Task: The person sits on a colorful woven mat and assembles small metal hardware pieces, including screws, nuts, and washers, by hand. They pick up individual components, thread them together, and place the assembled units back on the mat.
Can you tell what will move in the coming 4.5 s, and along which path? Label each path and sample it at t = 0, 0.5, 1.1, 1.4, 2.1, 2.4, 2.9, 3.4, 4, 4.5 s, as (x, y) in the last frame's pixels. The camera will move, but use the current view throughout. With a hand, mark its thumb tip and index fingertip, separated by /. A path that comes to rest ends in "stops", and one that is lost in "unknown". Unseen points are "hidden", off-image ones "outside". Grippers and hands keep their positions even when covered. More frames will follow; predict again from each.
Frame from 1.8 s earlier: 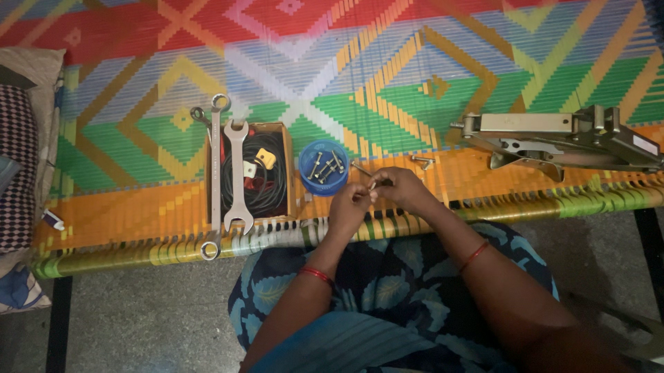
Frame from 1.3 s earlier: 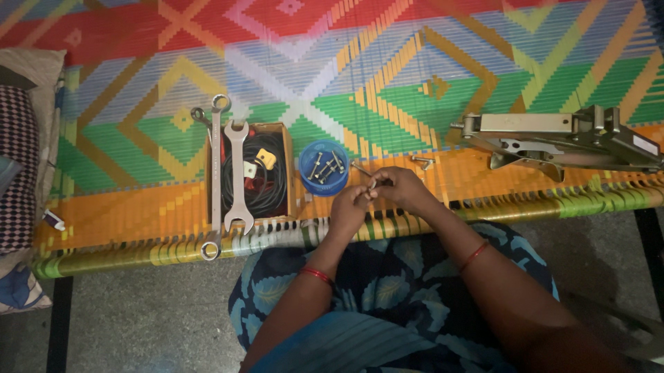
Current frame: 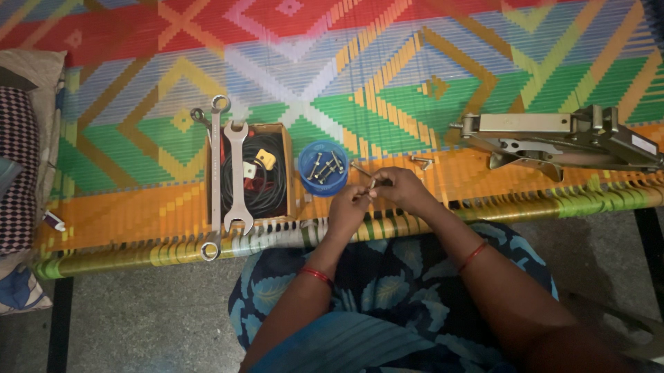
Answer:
steel bolt with nut: (371, 189) (366, 189) (367, 187) (365, 191) (368, 204) stops
left hand: (374, 193)/(368, 193) (381, 202)/(367, 192) (365, 186)/(367, 180) (364, 189)/(357, 189) (359, 191)/(361, 199) stops
right hand: (372, 193)/(373, 183) (371, 192)/(372, 189) (368, 196)/(370, 186) (368, 197)/(368, 187) (366, 191)/(364, 196) (376, 178)/(372, 186) (366, 191)/(366, 195) (373, 179)/(369, 182) (372, 180)/(368, 183) (366, 192)/(362, 195)

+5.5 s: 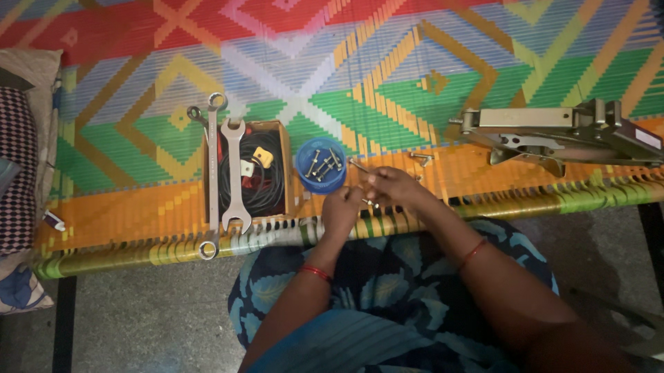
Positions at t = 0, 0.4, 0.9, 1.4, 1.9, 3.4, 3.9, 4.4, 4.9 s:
right hand: (370, 177)/(367, 182) (364, 188)/(362, 192) (371, 176)/(367, 180) (364, 186)/(361, 191) (371, 179)/(366, 184) (368, 176)/(366, 178) (367, 180)/(365, 182) (364, 196)/(358, 192) (362, 206)/(359, 193)

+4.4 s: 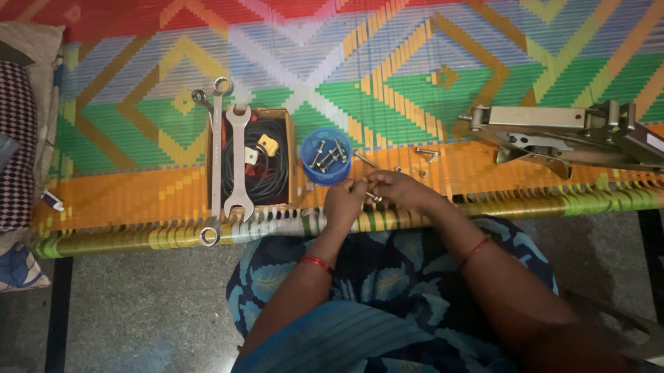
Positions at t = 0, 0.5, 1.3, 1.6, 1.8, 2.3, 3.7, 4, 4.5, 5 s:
steel bolt with nut: (373, 197) (369, 196) (375, 193) (355, 169) (342, 159) hidden hidden hidden hidden hidden
long steel bolt: (365, 160) (365, 160) (365, 160) (365, 160) (365, 160) (365, 160) (363, 167) (369, 179) (369, 189) (370, 180)
small steel nut: (397, 170) (397, 170) (397, 170) (397, 170) (397, 170) hidden hidden hidden (386, 160) (378, 175)
left hand: (364, 180)/(362, 195) (362, 180)/(361, 187) (371, 175)/(372, 180) (363, 169)/(361, 164) (344, 162)/(343, 152) (349, 172)/(348, 154) (366, 185)/(367, 176) (367, 187)/(368, 177) (359, 193)/(363, 184) (364, 184)/(363, 183)
right hand: (370, 189)/(363, 186) (367, 199)/(365, 186) (371, 184)/(367, 173) (403, 152)/(400, 143) (398, 165)/(393, 156) (393, 171)/(393, 168) (372, 181)/(364, 161) (374, 181)/(378, 173) (383, 159)/(382, 160) (379, 174)/(378, 172)

